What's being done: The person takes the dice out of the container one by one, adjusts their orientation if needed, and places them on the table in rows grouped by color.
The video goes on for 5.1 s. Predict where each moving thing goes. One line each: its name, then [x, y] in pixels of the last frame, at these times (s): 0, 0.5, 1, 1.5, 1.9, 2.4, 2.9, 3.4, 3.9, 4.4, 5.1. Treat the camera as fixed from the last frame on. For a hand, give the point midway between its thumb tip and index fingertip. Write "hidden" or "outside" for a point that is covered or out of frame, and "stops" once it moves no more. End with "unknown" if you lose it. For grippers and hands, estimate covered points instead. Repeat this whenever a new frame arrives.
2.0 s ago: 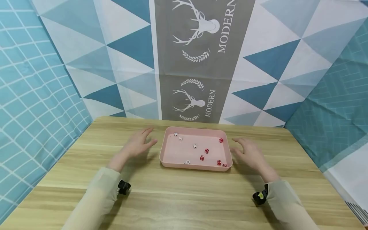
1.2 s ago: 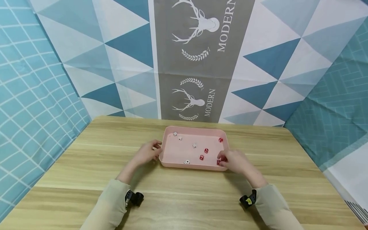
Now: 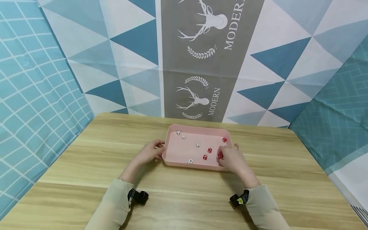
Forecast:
red die with white pips: [221, 156] [211, 154] [195, 158] [184, 164] [177, 169] [172, 178] [170, 181] [170, 182] stops
right hand: [217, 160] [206, 156] [190, 160] [180, 166] [171, 172] [167, 181] [165, 185] [164, 187] [164, 186] [172, 177] [206, 156]

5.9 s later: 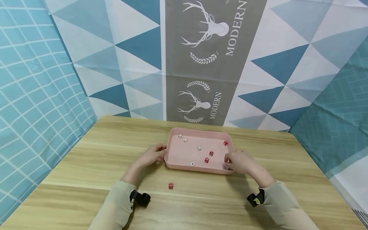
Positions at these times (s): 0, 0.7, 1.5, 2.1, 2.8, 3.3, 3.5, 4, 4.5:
red die with white pips: hidden hidden hidden [219, 161] [195, 165] [186, 175] [184, 178] [180, 183] [180, 185]
right hand: [222, 166] [223, 171] [222, 169] [214, 164] [189, 167] [178, 177] [177, 180] [174, 187] [174, 188]

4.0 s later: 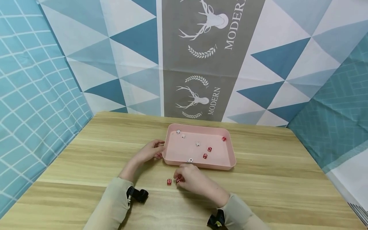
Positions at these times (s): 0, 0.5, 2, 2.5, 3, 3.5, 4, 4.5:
right hand: [172, 184] [172, 185] [197, 156] [199, 154] [197, 158] [200, 158] [199, 157] [197, 157]

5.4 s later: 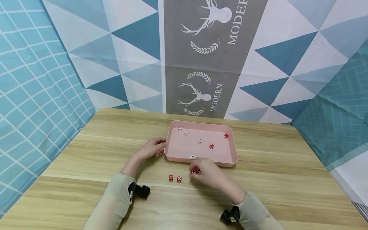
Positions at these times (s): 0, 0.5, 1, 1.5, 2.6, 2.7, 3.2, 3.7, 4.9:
red die with white pips: [193, 171] [190, 176] [188, 179] stops
red die with white pips: [212, 146] [212, 146] [212, 146] [212, 146] [212, 146] [212, 146] [213, 149] [214, 151] [207, 163]
right hand: [187, 175] [183, 180] [181, 182] [184, 175] [204, 148] [204, 148] [206, 152] [209, 154] [201, 164]

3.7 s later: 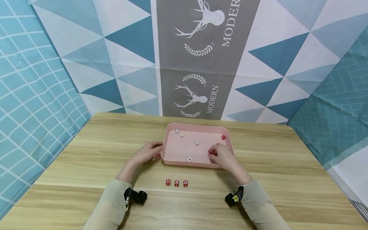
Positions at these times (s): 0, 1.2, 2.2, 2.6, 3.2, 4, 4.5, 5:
red die with white pips: [210, 153] [203, 165] [197, 182] [195, 183] stops
right hand: [206, 156] [198, 167] [191, 184] [190, 186] [189, 186] [207, 159] [218, 149] [217, 143]

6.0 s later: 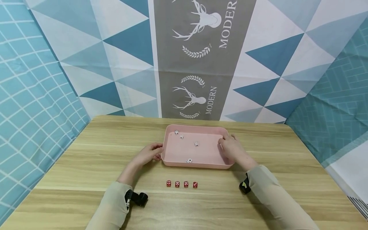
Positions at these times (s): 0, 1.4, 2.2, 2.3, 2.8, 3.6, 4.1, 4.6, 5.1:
red die with white pips: hidden [216, 159] [207, 177] [206, 179] [204, 184] stops
right hand: [218, 145] [212, 160] [202, 182] [201, 184] [198, 187] [192, 169] [183, 163] [182, 167] [184, 165]

